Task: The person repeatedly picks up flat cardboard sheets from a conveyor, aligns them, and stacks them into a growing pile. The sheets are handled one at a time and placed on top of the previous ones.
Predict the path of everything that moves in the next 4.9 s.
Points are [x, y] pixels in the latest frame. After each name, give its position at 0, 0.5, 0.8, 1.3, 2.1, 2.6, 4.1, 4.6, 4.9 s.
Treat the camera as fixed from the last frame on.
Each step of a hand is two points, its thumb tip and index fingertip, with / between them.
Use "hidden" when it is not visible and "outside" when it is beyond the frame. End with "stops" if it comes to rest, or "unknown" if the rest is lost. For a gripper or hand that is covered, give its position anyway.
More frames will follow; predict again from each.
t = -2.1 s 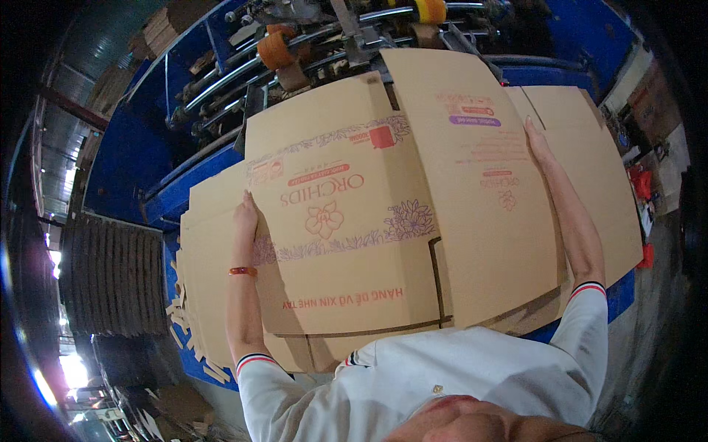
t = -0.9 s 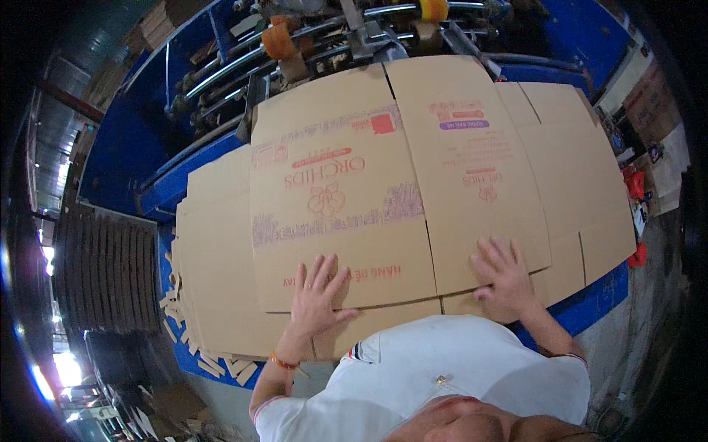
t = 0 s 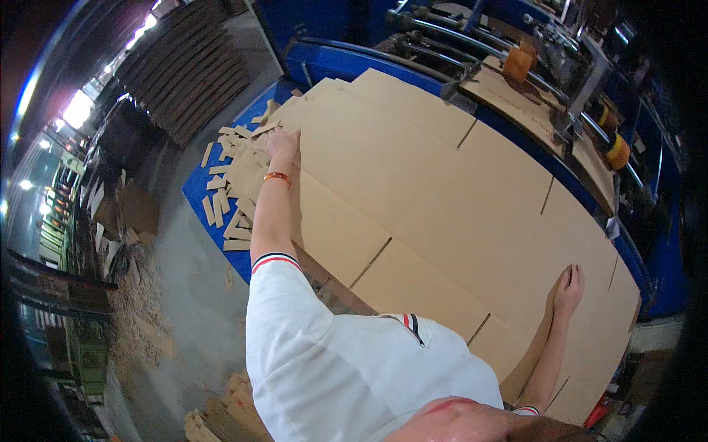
printed cardboard box blank: [448, 227] [455, 223] [444, 214] [447, 221] [518, 240] [515, 229] [563, 130] stops
printed cardboard box blank: hidden hidden hidden hidden [440, 311] [440, 311] [475, 239] [489, 245] [514, 250]
left hand: [300, 133]/[282, 128] [301, 133]/[283, 130] [267, 121]/[265, 135] [291, 212]/[278, 185] [386, 212]/[397, 192] [415, 245]/[450, 245] [289, 108]/[282, 104] [296, 220]/[287, 188] [301, 152]/[296, 139]
right hand: [567, 275]/[574, 266] [570, 280]/[577, 273] [559, 312]/[568, 304] [547, 421]/[547, 424] [570, 359]/[586, 354] [500, 318]/[510, 301] [542, 305]/[553, 293] [543, 416]/[546, 418] [533, 437]/[537, 430]

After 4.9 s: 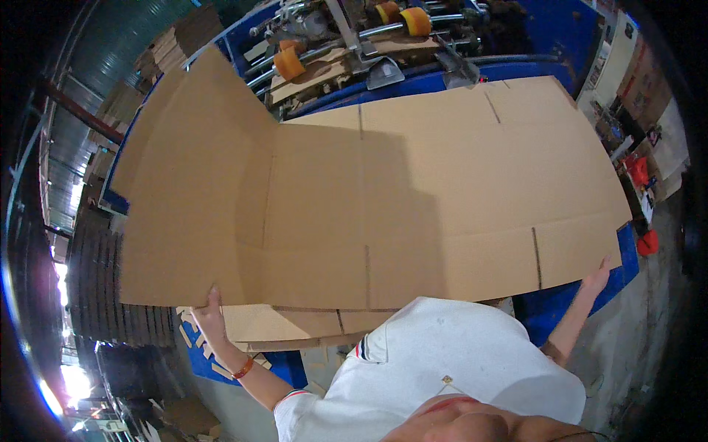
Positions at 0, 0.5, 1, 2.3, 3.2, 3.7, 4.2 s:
printed cardboard box blank: [382, 199] [395, 178] [399, 168] [328, 81] [328, 81] [328, 81] hidden
printed cardboard box blank: [310, 323] [310, 323] [310, 323] [310, 323] [366, 219] [380, 208] [391, 204]
left hand: [216, 290]/[207, 285] [292, 272]/[281, 259] [351, 287]/[367, 262] [223, 283]/[215, 289] [170, 321]/[181, 304] [226, 318]/[211, 307] [228, 288]/[221, 284]
right hand: [607, 253]/[605, 246] [533, 197]/[535, 173] [476, 254]/[467, 232] [482, 182]/[479, 165] [512, 209]/[514, 192] [610, 245]/[604, 241] [575, 263]/[586, 250]

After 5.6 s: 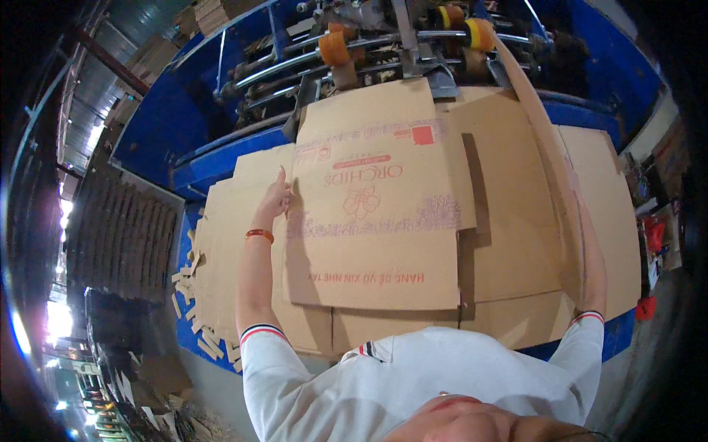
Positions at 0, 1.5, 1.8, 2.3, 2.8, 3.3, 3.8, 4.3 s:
printed cardboard box blank: [426, 204] [425, 217] [413, 206] [413, 146] [391, 72] stops
printed cardboard box blank: [398, 320] [398, 320] [398, 320] [398, 320] [398, 320] [334, 261] [306, 354] [405, 233]
left hand: [287, 174]/[292, 184] [312, 193]/[301, 184] [388, 316]/[386, 277] [396, 232]/[398, 201] [223, 226]/[207, 230] [226, 247]/[214, 255] [140, 325]/[149, 300] [202, 292]/[185, 275]
right hand: [562, 159]/[547, 162] [496, 181]/[498, 167] [469, 311]/[480, 269] [473, 221]/[473, 183] [510, 158]/[518, 142] [515, 165]/[519, 157] [573, 272]/[585, 269] [613, 319]/[610, 309]

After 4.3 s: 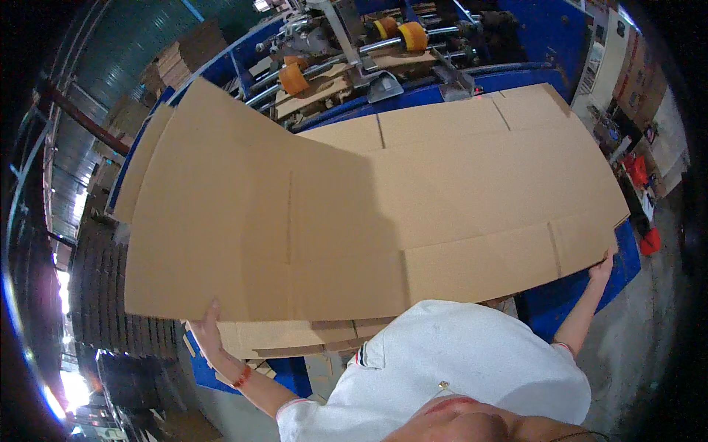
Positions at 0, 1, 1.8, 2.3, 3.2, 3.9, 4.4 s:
printed cardboard box blank: [382, 215] [402, 184] [381, 144] [337, 100] [337, 100] [337, 100] hidden
printed cardboard box blank: [321, 331] [321, 331] [321, 331] [321, 331] [360, 229] [374, 219] [387, 204]
left hand: [215, 303]/[198, 294] [361, 294]/[379, 269] [342, 209]/[354, 185] [248, 259]/[233, 259] [184, 279]/[180, 266] [215, 312]/[199, 305] [261, 289]/[254, 283]
right hand: [609, 244]/[604, 237] [475, 250]/[475, 230] [437, 177]/[426, 163] [475, 155]/[475, 147] [507, 190]/[507, 179] [615, 240]/[609, 236] [547, 208]/[554, 189]

